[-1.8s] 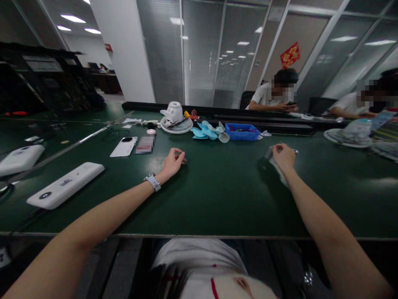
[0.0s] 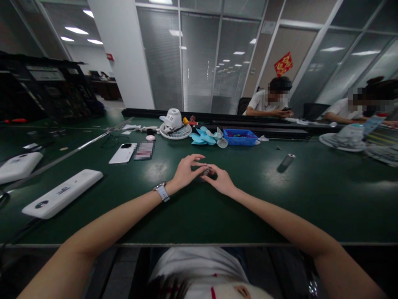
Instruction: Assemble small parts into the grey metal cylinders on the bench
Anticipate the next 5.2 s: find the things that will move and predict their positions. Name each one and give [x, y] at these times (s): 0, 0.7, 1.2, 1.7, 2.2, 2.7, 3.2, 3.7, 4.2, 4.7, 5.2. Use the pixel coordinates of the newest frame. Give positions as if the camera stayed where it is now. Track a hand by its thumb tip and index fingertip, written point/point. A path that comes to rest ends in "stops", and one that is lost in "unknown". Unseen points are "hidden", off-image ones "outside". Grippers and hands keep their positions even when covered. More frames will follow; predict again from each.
grey metal cylinder: [206, 172] [223, 162] [265, 157] [265, 157] [265, 157] [265, 157] [265, 157] [265, 157] [267, 156] [205, 165] [205, 170]
left hand: [207, 169]/[205, 159] [193, 171]/[191, 161] [184, 160]/[182, 160] [185, 160]/[183, 160] [184, 160]/[183, 161] [185, 160]/[183, 161] [185, 161]/[183, 161] [185, 161]/[183, 161] [185, 161]/[184, 161] [199, 166]/[197, 160] [206, 164]/[202, 157]
right hand: [202, 178]/[202, 168] [221, 163]/[223, 157] [259, 154]/[272, 148] [190, 176]/[189, 173] [264, 147]/[265, 147] [269, 149]/[269, 149] [270, 151]/[270, 151] [269, 151]/[269, 151] [262, 154]/[268, 153] [203, 169]/[204, 161] [200, 174]/[201, 165]

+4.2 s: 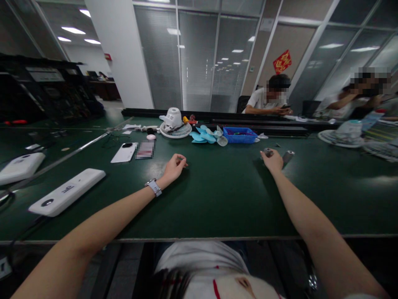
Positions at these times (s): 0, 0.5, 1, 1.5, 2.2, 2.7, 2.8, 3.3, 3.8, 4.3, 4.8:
grey metal cylinder: [266, 154] [206, 163] [206, 167] [204, 165] [266, 153] [264, 154] [264, 154] [264, 154] [264, 154] [264, 154] [267, 154]
left hand: [186, 159]/[184, 160] [199, 164]/[198, 158] [207, 162]/[203, 155] [196, 163]/[190, 155] [181, 156]/[177, 154] [183, 157]/[178, 154] [184, 157]/[178, 154] [184, 158]/[178, 154] [185, 158]/[179, 154] [185, 158]/[179, 154] [184, 158]/[181, 157]
right hand: [261, 152]/[267, 150] [204, 167]/[205, 159] [200, 171]/[202, 163] [199, 173]/[201, 163] [260, 151]/[272, 147] [192, 172]/[192, 168] [198, 167]/[198, 166] [266, 147]/[267, 147] [267, 147]/[269, 148] [266, 148]/[268, 147] [262, 151]/[267, 148]

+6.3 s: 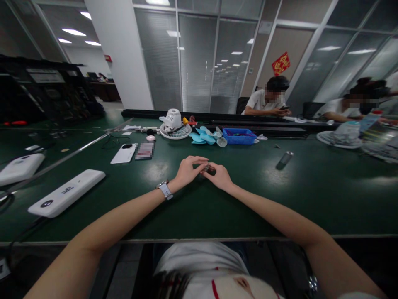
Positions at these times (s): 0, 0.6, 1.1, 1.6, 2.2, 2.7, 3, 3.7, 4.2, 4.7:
grey metal cylinder: [205, 169] [205, 168] [258, 152] [261, 154] stops
small dark part: hidden [198, 171] [195, 172] [195, 172] [216, 157] hidden hidden hidden hidden hidden
left hand: [206, 165]/[208, 162] [198, 168]/[193, 163] [191, 158]/[190, 160] [182, 154]/[182, 157] stops
right hand: [201, 172]/[202, 169] [200, 174]/[202, 167] [253, 150]/[259, 150] [221, 158]/[223, 149] [219, 159]/[215, 158] [264, 148]/[262, 146] [266, 148]/[264, 145] [265, 146]/[265, 145] [258, 151]/[263, 147] [257, 153]/[264, 151]

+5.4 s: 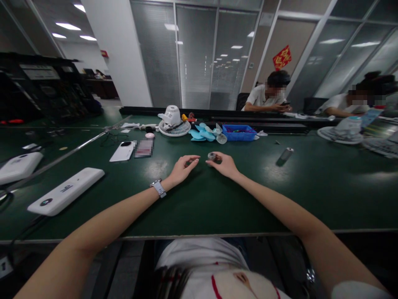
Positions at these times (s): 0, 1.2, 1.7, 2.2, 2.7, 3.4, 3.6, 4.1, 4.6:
grey metal cylinder: [212, 157] [241, 147] [250, 149] [259, 151] stops
small dark part: hidden [198, 167] [198, 169] hidden hidden [257, 141] [256, 141] hidden hidden
left hand: [196, 161]/[199, 158] [197, 166]/[198, 163] [187, 158]/[189, 156] stops
right hand: [209, 161]/[210, 154] [236, 148]/[239, 145] [246, 148]/[261, 137] [198, 180]/[190, 173] [230, 152]/[225, 144] [263, 145]/[258, 141] [261, 145]/[256, 142] [263, 146]/[257, 143] [259, 148]/[257, 145]

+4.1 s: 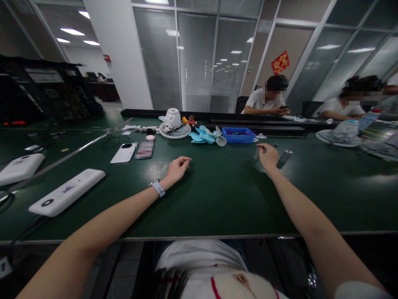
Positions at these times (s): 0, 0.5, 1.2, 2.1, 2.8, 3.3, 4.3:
grey metal cylinder: [257, 153] [257, 153] [260, 152] [223, 156] [204, 170] [203, 172] [263, 151]
left hand: [189, 161]/[191, 160] [189, 161]/[191, 160] [189, 161]/[191, 160] [197, 163]/[198, 155] [203, 165]/[205, 160] [204, 166]/[205, 167] [188, 155]/[190, 160]
right hand: [262, 148]/[257, 145] [258, 150]/[256, 147] [256, 151]/[263, 147] [220, 156]/[225, 153] [201, 177]/[204, 170] [200, 178]/[204, 171] [259, 150]/[266, 149]

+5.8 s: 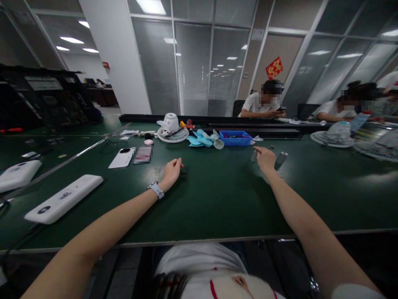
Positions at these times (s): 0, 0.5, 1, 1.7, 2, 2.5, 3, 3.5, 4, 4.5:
grey metal cylinder: [254, 155] [254, 155] [254, 155] [254, 155] [254, 155] [254, 155] [256, 153] [232, 155] [201, 177] [201, 175]
small dark part: [254, 147] [252, 148] hidden hidden hidden hidden hidden hidden hidden [194, 171]
left hand: [180, 158]/[183, 167] [180, 158]/[182, 167] [181, 159]/[183, 167] [181, 159]/[183, 168] [182, 159]/[183, 168] [182, 159]/[183, 168] [182, 159]/[184, 168] [188, 160]/[190, 163] [203, 172]/[204, 172] [194, 171]/[195, 170]
right hand: [259, 151]/[254, 147] [257, 151]/[252, 147] [260, 151]/[253, 151] [256, 152]/[251, 152] [258, 152]/[252, 152] [256, 153]/[253, 152] [252, 152]/[260, 146] [229, 155]/[232, 152] [197, 182]/[197, 173] [198, 182]/[198, 172]

